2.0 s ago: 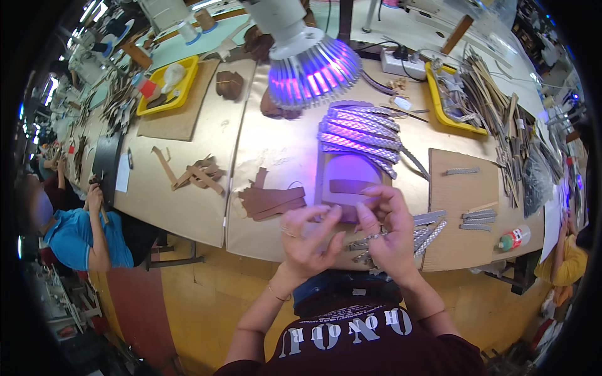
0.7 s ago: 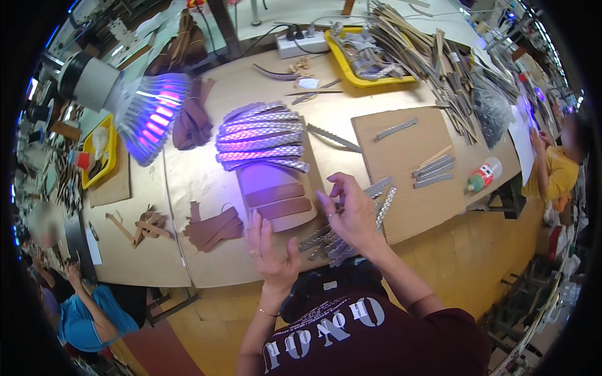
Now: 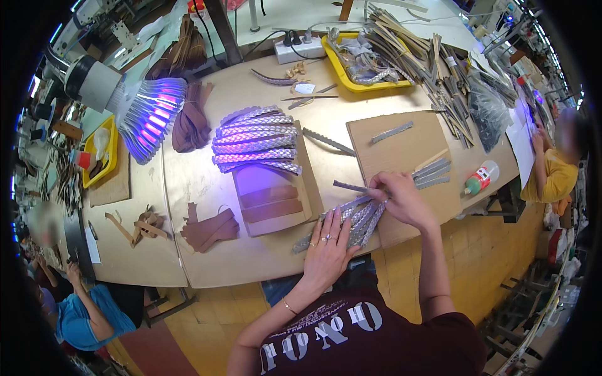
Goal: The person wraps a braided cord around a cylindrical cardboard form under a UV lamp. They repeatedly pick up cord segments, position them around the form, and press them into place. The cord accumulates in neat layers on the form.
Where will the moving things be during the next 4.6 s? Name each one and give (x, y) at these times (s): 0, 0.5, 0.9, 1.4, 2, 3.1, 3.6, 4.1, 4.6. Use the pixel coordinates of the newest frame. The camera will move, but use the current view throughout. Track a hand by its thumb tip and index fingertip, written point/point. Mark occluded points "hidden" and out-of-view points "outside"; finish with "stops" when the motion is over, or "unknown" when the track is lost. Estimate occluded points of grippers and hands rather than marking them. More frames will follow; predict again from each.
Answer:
silver braided cord segment: (360, 189) (311, 217) (282, 219) (270, 202) (267, 194) (309, 177) (308, 144) (268, 173) (275, 174)
left hand: (355, 246)/(349, 218) (281, 232)/(280, 207) (242, 222)/(253, 216) (236, 207)/(245, 192) (241, 201)/(238, 185) (254, 198)/(251, 193) (255, 174)/(247, 168) (254, 196)/(252, 185) (268, 202)/(261, 187)
right hand: (371, 194)/(371, 188) (333, 207)/(329, 208) (298, 215)/(294, 210) (307, 204)/(290, 193) (285, 201)/(284, 186) (296, 190)/(302, 176) (298, 161)/(312, 144) (265, 169)/(269, 149) (275, 166)/(287, 152)

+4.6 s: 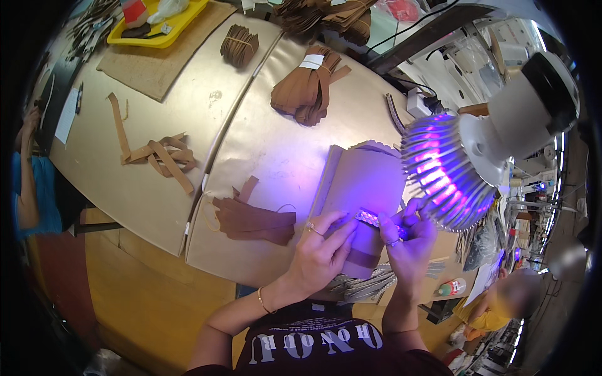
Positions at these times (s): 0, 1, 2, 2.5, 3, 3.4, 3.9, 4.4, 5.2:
silver braided cord segment: (376, 222) (376, 221) (392, 229) (393, 232) (397, 234) (391, 232) (385, 230) (409, 202) (417, 182)
left hand: (347, 236)/(353, 221) (350, 236)/(352, 220) (322, 229)/(346, 210) (323, 231)/(341, 205) (350, 258)/(361, 223) (350, 259)/(362, 223) (348, 258)/(360, 224) (375, 225)/(383, 184) (329, 236)/(327, 229)
right hand: (383, 217)/(400, 214) (378, 218)/(394, 220) (382, 226)/(385, 235) (372, 222)/(371, 231) (379, 223)/(374, 232) (372, 224)/(365, 232) (364, 223)/(360, 232) (391, 184)/(384, 187) (364, 250)/(374, 246)

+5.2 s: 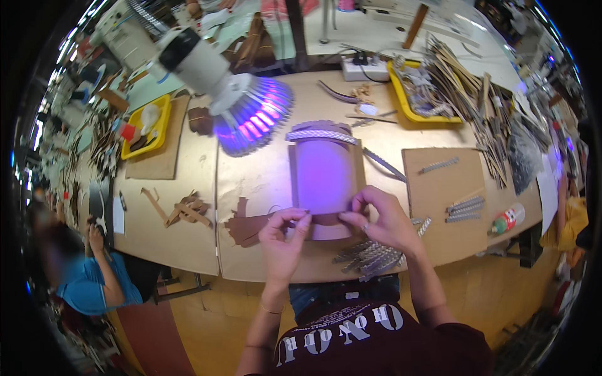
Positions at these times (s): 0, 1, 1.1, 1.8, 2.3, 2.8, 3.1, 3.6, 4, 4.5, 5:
brown backing strip: (325, 219) (323, 180) stops
silver braided cord segment: hidden (395, 201) (401, 187) (358, 179) (338, 191) (318, 194) (315, 194) (305, 227) (320, 199) (327, 229) (343, 224)
left hand: (306, 216)/(303, 212) (322, 247)/(319, 234) (335, 235)/(332, 217) (357, 182)/(360, 181) (336, 201)/(340, 190) (316, 203)/(324, 198) (314, 204)/(323, 198) (309, 203)/(322, 222) (324, 194)/(335, 214) (329, 190)/(352, 212) (335, 208)/(364, 222)
right hand: (342, 216)/(357, 210) (395, 207)/(395, 205) (400, 194)/(398, 193) (384, 176)/(390, 161) (351, 188)/(356, 180) (329, 186)/(338, 180) (324, 180)/(334, 175) (320, 184)/(337, 162) (321, 181)/(338, 160) (343, 170)/(362, 152) (359, 164)/(380, 148)

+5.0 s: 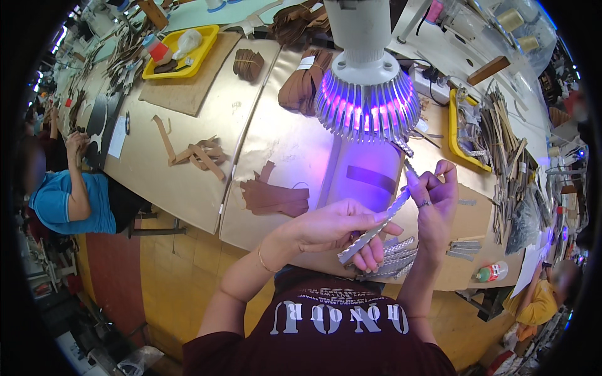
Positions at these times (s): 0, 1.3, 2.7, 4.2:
silver braided cord segment: (375, 228) (373, 190) (411, 176) (370, 185)
left hand: (379, 213)/(393, 233) (341, 166)/(343, 156) (370, 204)/(377, 196) (345, 188)/(338, 163)
right hand: (410, 178)/(433, 171) (403, 218)/(402, 220) (412, 172)/(464, 150) (373, 183)/(378, 176)

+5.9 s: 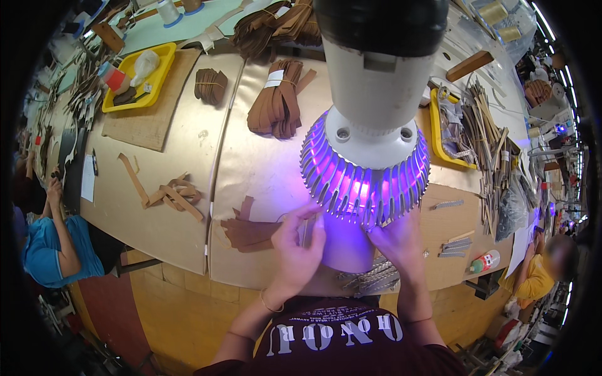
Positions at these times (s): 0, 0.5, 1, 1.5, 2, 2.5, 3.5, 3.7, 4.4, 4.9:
silver braided cord segment: hidden hidden (373, 207) (368, 205) (369, 209) (369, 208) (358, 210) (353, 212) (356, 217) (361, 186)
left hand: (322, 222)/(316, 203) (334, 232)/(346, 209) (332, 237)/(354, 214) (332, 237)/(351, 213) (354, 248)/(354, 216) (355, 245)/(360, 214) (347, 249)/(355, 217) (343, 252)/(351, 220) (336, 263)/(345, 227) (353, 245)/(349, 196)
right hand: (360, 211)/(373, 209) (363, 206)/(374, 201) (378, 205)/(393, 208) (369, 201)/(380, 205) (367, 206)/(379, 211) (386, 209)/(390, 219) (373, 208)/(374, 220) (367, 214)/(374, 227) (370, 225)/(371, 223) (378, 186)/(371, 200)

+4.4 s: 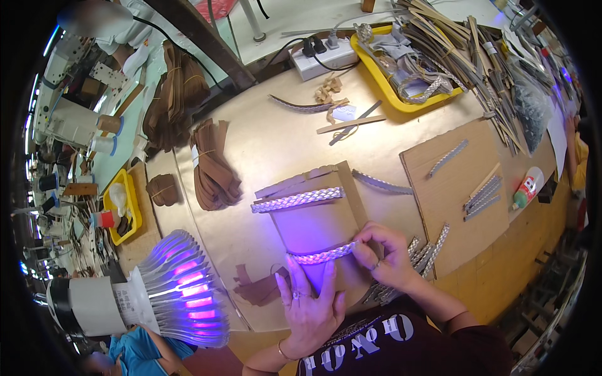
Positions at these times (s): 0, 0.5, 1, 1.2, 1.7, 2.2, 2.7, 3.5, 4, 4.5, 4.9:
silver braided cord segment: (325, 255) (308, 229) (308, 226) (311, 223) (305, 220) stops
brown backing strip: hidden hidden hidden hidden (268, 282) (274, 273) (213, 296) (330, 244) (337, 231) (323, 239) (323, 239)
left hand: (338, 293)/(327, 261) (339, 278)/(302, 243) (350, 258)/(320, 221) (346, 269)/(323, 242) (285, 279)/(273, 272) (285, 268)/(280, 263) (219, 300)/(225, 294) (352, 285)/(321, 263) (362, 285)/(325, 248) (288, 275)/(277, 268) (279, 266)/(276, 259)
right hand: (347, 253)/(352, 246) (337, 208)/(340, 224) (337, 203)/(348, 215) (346, 190)/(350, 207) (374, 200)/(375, 210) (323, 346)/(330, 327) (295, 308)/(300, 290) (372, 215)/(362, 219) (376, 207)/(373, 202) (357, 299)/(360, 295) (309, 304)/(305, 289)

